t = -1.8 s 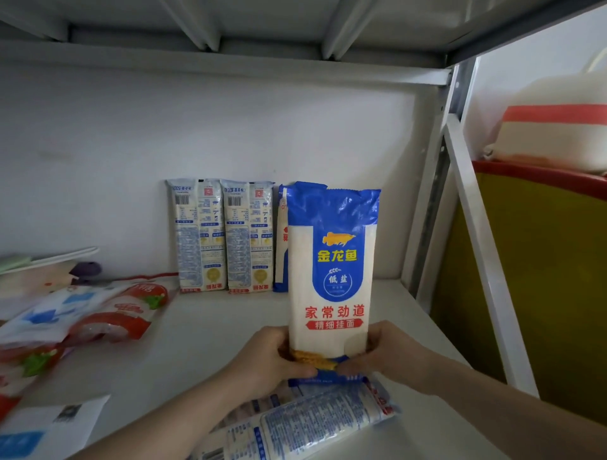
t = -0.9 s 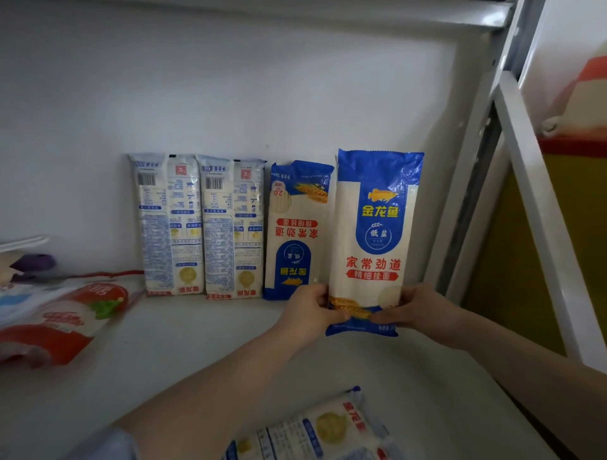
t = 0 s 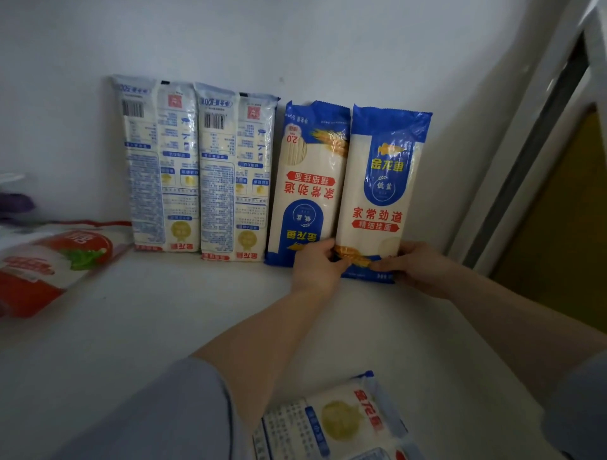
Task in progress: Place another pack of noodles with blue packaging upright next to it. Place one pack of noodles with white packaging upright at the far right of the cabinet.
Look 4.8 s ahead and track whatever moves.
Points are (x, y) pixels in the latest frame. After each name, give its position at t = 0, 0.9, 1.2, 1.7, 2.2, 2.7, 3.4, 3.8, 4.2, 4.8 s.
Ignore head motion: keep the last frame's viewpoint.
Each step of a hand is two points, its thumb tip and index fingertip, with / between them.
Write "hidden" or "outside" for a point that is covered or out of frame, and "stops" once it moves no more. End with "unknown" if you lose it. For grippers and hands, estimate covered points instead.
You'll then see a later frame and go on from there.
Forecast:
blue and white noodle pack: (322, 429) (322, 429) (322, 429) (322, 429) (322, 429) (322, 429) outside outside outside (324, 318)
left hand: (349, 259)/(349, 248) (337, 249)/(335, 254) (335, 249)/(333, 256) (331, 253)/(331, 258) (340, 322)/(319, 290) outside/(244, 373) outside/(208, 425) outside/(214, 412) outside (401, 449)/(353, 346)
right hand: (369, 270)/(366, 250) (382, 258)/(383, 244) (383, 259)/(384, 245) (385, 258)/(386, 245) (368, 322)/(382, 309) outside/(307, 369) outside/(264, 411) outside/(282, 451) outside/(274, 371) outside/(378, 315)

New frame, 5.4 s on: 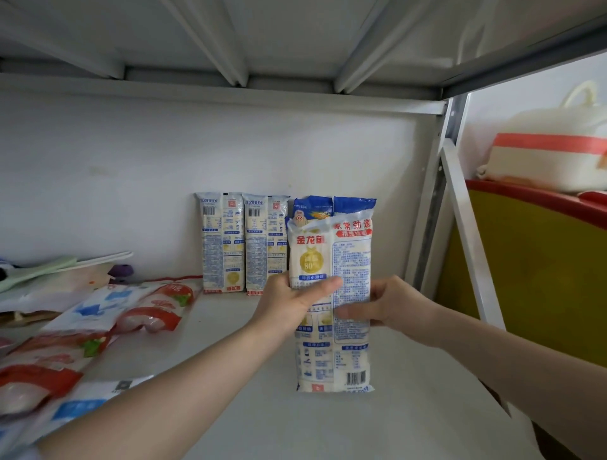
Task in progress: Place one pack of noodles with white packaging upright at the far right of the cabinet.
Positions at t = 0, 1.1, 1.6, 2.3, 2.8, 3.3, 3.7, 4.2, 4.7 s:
blue and white noodle pack: (331, 304) (330, 314) (366, 267) (401, 247) (389, 241) stops
left hand: (344, 279)/(337, 271) (309, 392)/(317, 369) (357, 327)/(360, 310) (391, 292)/(387, 276) (379, 282)/(374, 274) (373, 283)/(374, 284) stops
right hand: (335, 313)/(333, 300) (332, 397)/(319, 360) (382, 333)/(371, 313) (407, 282)/(405, 277) (395, 272)/(395, 268) (394, 276)/(398, 272) (388, 284)/(396, 275) stops

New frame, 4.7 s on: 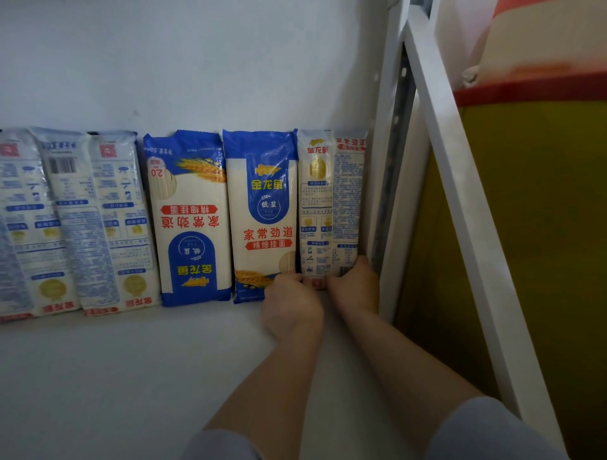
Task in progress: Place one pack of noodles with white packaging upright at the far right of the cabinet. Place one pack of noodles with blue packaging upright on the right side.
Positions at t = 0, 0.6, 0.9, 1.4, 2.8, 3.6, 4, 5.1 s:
blue and white noodle pack: (330, 207) (330, 208) (335, 209) (334, 210) (329, 210) (332, 210) (332, 210) (353, 223)
left hand: (303, 275)/(304, 272) (303, 279)/(303, 275) (299, 305)/(291, 291) (287, 297)/(280, 287) (299, 123)/(302, 126) (298, 224)/(304, 192) (303, 312)/(299, 273) (349, 282)/(340, 245)
right hand: (331, 275)/(345, 258) (326, 275)/(343, 257) (322, 287)/(340, 265) (333, 252)/(336, 244) (348, 267)/(345, 259) (324, 287)/(351, 261) (316, 287)/(320, 260) (338, 232)/(359, 224)

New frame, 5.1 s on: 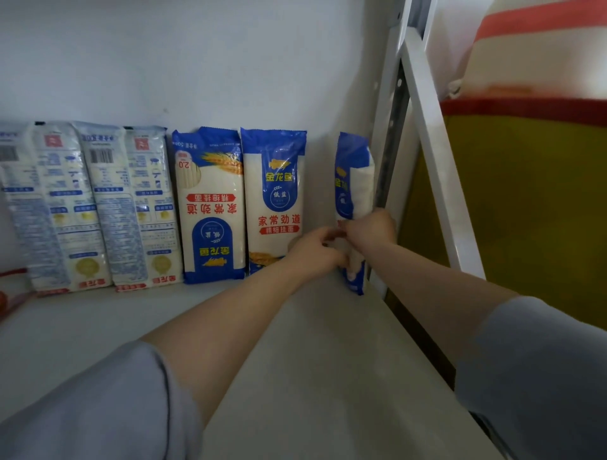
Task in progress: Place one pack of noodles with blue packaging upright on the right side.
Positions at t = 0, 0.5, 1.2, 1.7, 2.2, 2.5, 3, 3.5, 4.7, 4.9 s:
blue and white noodle pack: (354, 212) (309, 218) (315, 238) (317, 234) (332, 212) (338, 203) (333, 201) stops
left hand: (351, 262)/(342, 231) (323, 246)/(308, 218) (330, 196)/(310, 191) (291, 326)/(300, 285) (320, 281)/(316, 263) (320, 267)/(309, 245) (311, 261)/(303, 249) (310, 261)/(306, 259) (301, 266)/(305, 261) (305, 264)/(306, 259)
right hand: (340, 220)/(358, 214) (304, 227)/(294, 210) (332, 125)/(330, 158) (328, 323)/(319, 297) (345, 283)/(349, 254) (345, 274)/(352, 246) (348, 258)/(348, 247) (354, 252)/(356, 241) (340, 149)/(342, 134) (353, 242)/(369, 235)

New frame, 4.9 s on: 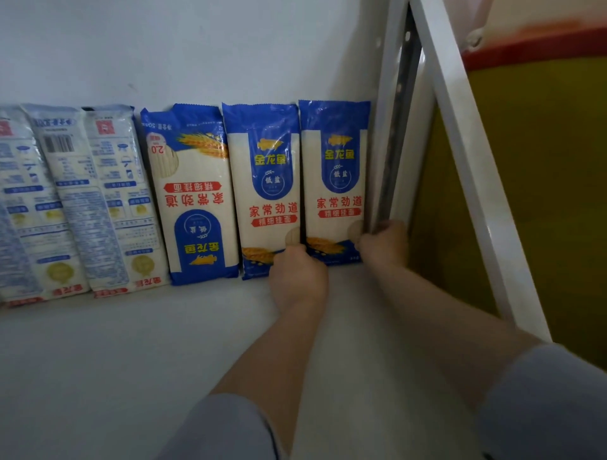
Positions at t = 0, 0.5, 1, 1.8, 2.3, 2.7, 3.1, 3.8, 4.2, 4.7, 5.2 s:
blue and white noodle pack: (266, 190) (266, 190) (266, 190) (266, 190) (269, 187) (254, 177) (270, 151) (277, 167) (283, 195) (262, 173) (276, 185)
left hand: (305, 257)/(306, 251) (307, 253)/(303, 249) (290, 311)/(289, 284) (247, 275)/(234, 278) (246, 257)/(248, 264) (264, 254)/(250, 247) (281, 242)/(266, 217) (281, 248)/(271, 227) (270, 162)/(270, 153) (244, 31)/(249, 48) (274, 84)/(272, 76)
right hand: (359, 229)/(377, 221) (357, 247)/(356, 240) (311, 300)/(313, 264) (273, 129)/(282, 110) (280, 100)/(287, 105) (253, 70)/(250, 77) (241, 75)/(272, 86) (287, 281)/(284, 256) (294, 294)/(293, 278) (294, 275)/(287, 262) (302, 258)/(300, 236)

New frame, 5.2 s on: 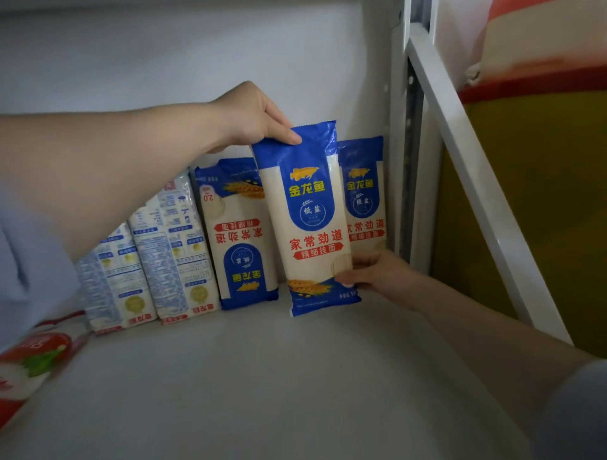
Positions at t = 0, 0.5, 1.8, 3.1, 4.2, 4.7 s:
left hand: (302, 139)/(299, 132) (298, 148)/(293, 141) (309, 141)/(309, 139) (291, 145)/(291, 149) (324, 168)/(321, 120) (328, 231)/(322, 184)
right hand: (335, 280)/(331, 260) (334, 277)/(336, 271) (335, 272)/(342, 271) (338, 271)/(344, 268) (286, 269)/(292, 232) (313, 287)/(329, 240)

